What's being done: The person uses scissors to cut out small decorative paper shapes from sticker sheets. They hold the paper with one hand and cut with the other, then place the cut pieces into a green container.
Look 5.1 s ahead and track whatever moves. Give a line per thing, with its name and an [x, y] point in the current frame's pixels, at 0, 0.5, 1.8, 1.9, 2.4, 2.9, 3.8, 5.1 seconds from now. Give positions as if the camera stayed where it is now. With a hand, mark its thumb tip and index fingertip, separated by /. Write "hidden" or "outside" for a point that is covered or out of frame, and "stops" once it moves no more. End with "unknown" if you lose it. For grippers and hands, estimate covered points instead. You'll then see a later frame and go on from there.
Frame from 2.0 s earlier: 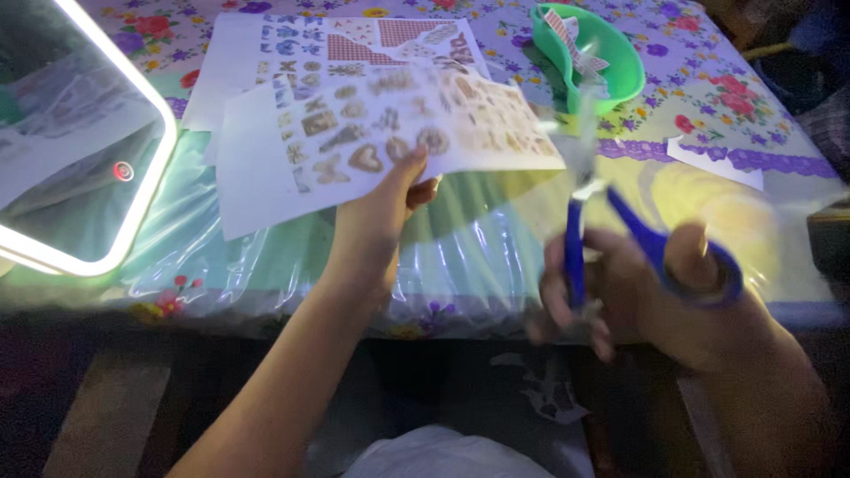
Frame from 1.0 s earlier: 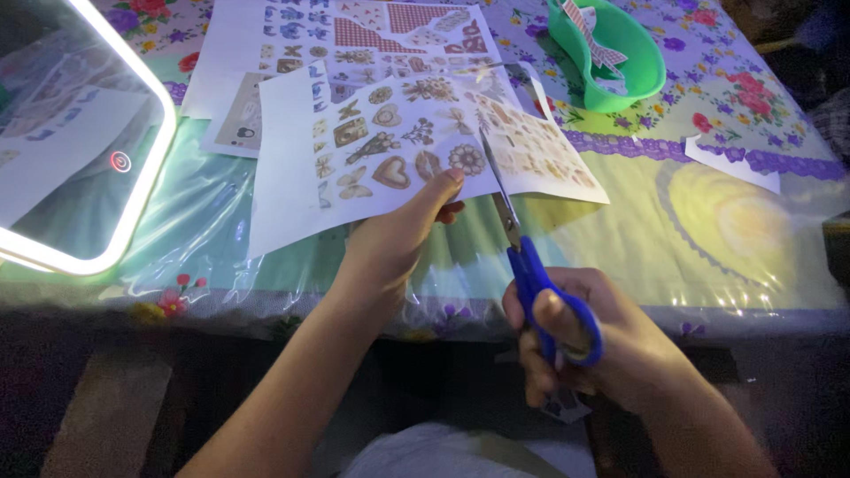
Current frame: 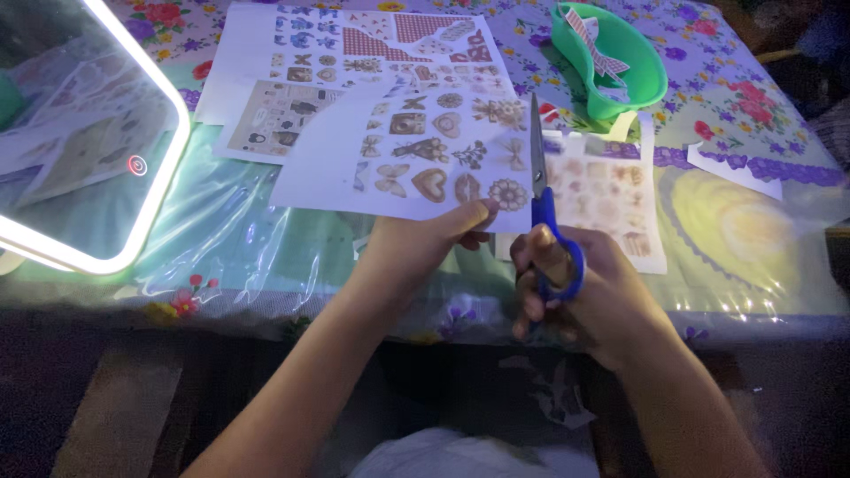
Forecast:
blue-handled scissors: [542, 193] [596, 140] [554, 210] [554, 209] [557, 199] [559, 189] [570, 154] [589, 210]
sticker sheet with brown hearts, bows and butterflies: [436, 149] [449, 165] [445, 160] [442, 163] [457, 182] [455, 204] [469, 146] [402, 86]
wide white paper offcut with printed edge: [325, 153] [334, 139] [437, 22] [438, 27] [508, 48] [528, 95] [591, 80] [545, 134]
left hand: [487, 204]/[484, 196] [488, 226]/[481, 203] [409, 171]/[391, 87] [407, 169]/[388, 79] [422, 185]/[412, 109] [415, 198]/[414, 129] [482, 217]/[466, 183] [386, 136]/[386, 146]
right hand: [545, 224]/[520, 267] [566, 164]/[561, 179] [610, 277]/[542, 296] [584, 283]/[545, 301] [600, 257]/[549, 290] [616, 233]/[534, 280] [588, 197]/[521, 238] [711, 250]/[587, 317]

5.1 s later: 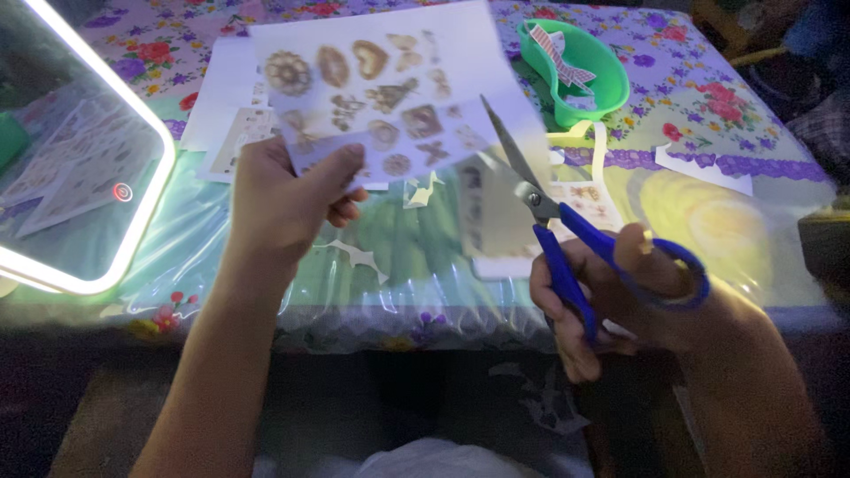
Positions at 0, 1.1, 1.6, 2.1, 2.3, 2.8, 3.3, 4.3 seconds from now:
blue-handled scissors: [542, 207] [535, 210] [521, 220] [515, 218] [521, 211] [534, 200] [539, 211] [567, 141]
sticker sheet with brown hearts, bows and butterflies: [365, 104] [391, 109] [394, 110] [388, 107] [413, 135] [438, 148] [445, 154] [426, 189]
wide white paper offcut with printed edge: [502, 139] [549, 144] [542, 143] [528, 148] [548, 154] [560, 166] [553, 176] [544, 198]
left hand: [353, 150]/[356, 159] [382, 161]/[385, 168] [384, 163]/[387, 172] [379, 159]/[383, 169] [398, 180]/[396, 192] [420, 195]/[412, 208] [428, 200]/[419, 210] [390, 208]/[384, 190]
right hand: [645, 236]/[553, 309] [589, 281]/[520, 292] [572, 290]/[509, 301] [527, 294]/[525, 316] [566, 278]/[528, 306] [571, 255]/[516, 293] [522, 238]/[522, 285] [538, 177]/[515, 194]

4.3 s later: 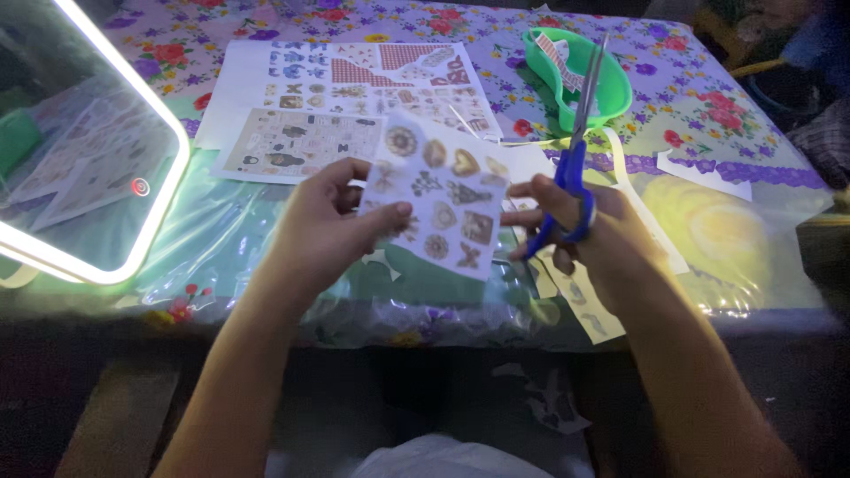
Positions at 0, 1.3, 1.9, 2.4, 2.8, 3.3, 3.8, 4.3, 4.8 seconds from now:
blue-handled scissors: [575, 149] [534, 179] [530, 190] [529, 206] [517, 206] [516, 212] [504, 227] [500, 209] [507, 205]
sticker sheet with brown hearts, bows and butterflies: [436, 193] [419, 111] [423, 126] [402, 109] [408, 114] [406, 112] [418, 101] [427, 109] [437, 126]
left hand: [401, 210]/[394, 192] [452, 177]/[453, 188] [465, 188]/[464, 196] [423, 180]/[421, 191] [422, 185]/[416, 196] [391, 161]/[394, 178] [373, 125]/[370, 152] [388, 147]/[394, 165] [416, 172]/[420, 183]
right hand: [546, 183]/[522, 200] [562, 231]/[496, 265] [551, 243]/[487, 273] [567, 275]/[529, 293] [570, 274]/[506, 300] [550, 276]/[525, 306] [561, 296]/[520, 319] [541, 277]/[488, 304] [530, 245]/[479, 290]

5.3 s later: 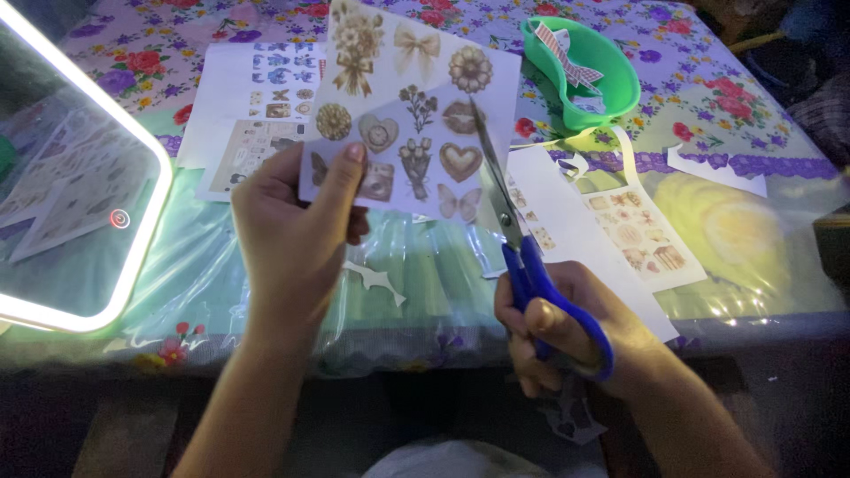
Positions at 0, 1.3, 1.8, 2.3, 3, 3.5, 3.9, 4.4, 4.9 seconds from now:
blue-handled scissors: [513, 231] [536, 239] [517, 229] [520, 221] [560, 247] [560, 256] [552, 243] [519, 217] [523, 196]
sticker sheet with brown hearts, bows and butterflies: [409, 113] [468, 159] [411, 137] [426, 146] [506, 197] [503, 211] [489, 210] [426, 191] [418, 153]
left hand: [358, 151]/[367, 167] [434, 208]/[441, 218] [343, 147]/[352, 164] [359, 161]/[367, 176] [464, 251]/[468, 239] [465, 222]/[472, 224] [451, 224]/[461, 225] [379, 180]/[387, 186] [296, 165]/[386, 167]
right hand: [542, 308]/[521, 335] [571, 247]/[500, 292] [544, 306]/[524, 327] [558, 295]/[519, 316] [590, 242]/[494, 267] [588, 254]/[494, 265] [561, 248]/[505, 299] [534, 280]/[521, 314] [542, 255]/[517, 299]

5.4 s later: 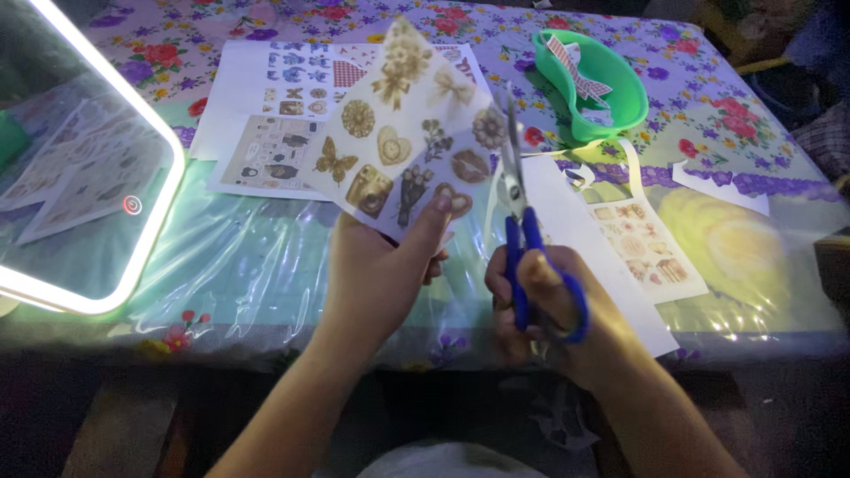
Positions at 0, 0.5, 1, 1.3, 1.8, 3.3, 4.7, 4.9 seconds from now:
blue-handled scissors: [517, 200] [532, 203] [545, 203] [535, 209] [515, 260] [496, 235] stops
sticker sheet with brown hearts, bows and butterflies: [409, 139] [406, 120] [422, 113] [414, 110] [409, 94] [491, 101] [578, 150] [575, 156]
left hand: [447, 199]/[452, 208] [415, 185]/[414, 207] [408, 185]/[408, 203] [372, 161]/[377, 177] [317, 89]/[327, 109] [437, 168]/[398, 106] [431, 161]/[427, 183] [444, 164]/[447, 182]
right hand: [537, 256]/[505, 301] [562, 268]/[528, 307] [588, 276]/[526, 304] [574, 282]/[535, 314] [544, 337]/[536, 352] [511, 319]/[499, 335] [550, 327]/[516, 343] [555, 329]/[500, 344]

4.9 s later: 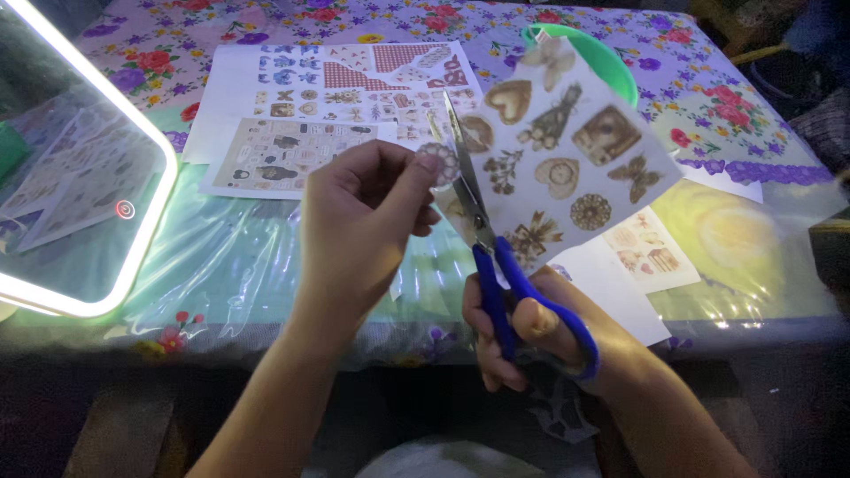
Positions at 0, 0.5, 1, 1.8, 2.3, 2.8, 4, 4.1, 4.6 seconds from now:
blue-handled scissors: [485, 235] [484, 226] [485, 227] [482, 239] [490, 227] [492, 229] [506, 197] [504, 205] [485, 214]
sticker sheet with brown hearts, bows and butterflies: [560, 149] [566, 149] [568, 151] [556, 148] [425, 213] [436, 211] [417, 127] [403, 122] [377, 123]
small round flower cutout: [437, 165] [440, 169] [443, 171] [422, 168] [365, 222] hidden hidden hidden hidden
left hand: [430, 160]/[434, 178] [436, 163]/[437, 184] [438, 167]/[438, 186] [412, 160]/[412, 173] [341, 203]/[315, 179] [398, 190]/[379, 185] [436, 190]/[432, 191] [424, 174]/[431, 174] [432, 168]/[430, 161]
right hand: [536, 319]/[490, 338] [522, 308]/[486, 330] [523, 315]/[481, 328] [506, 315]/[502, 324] [489, 288]/[497, 310] [495, 289]/[502, 312] [548, 246]/[490, 294] [555, 264]/[482, 301] [516, 281]/[472, 312]

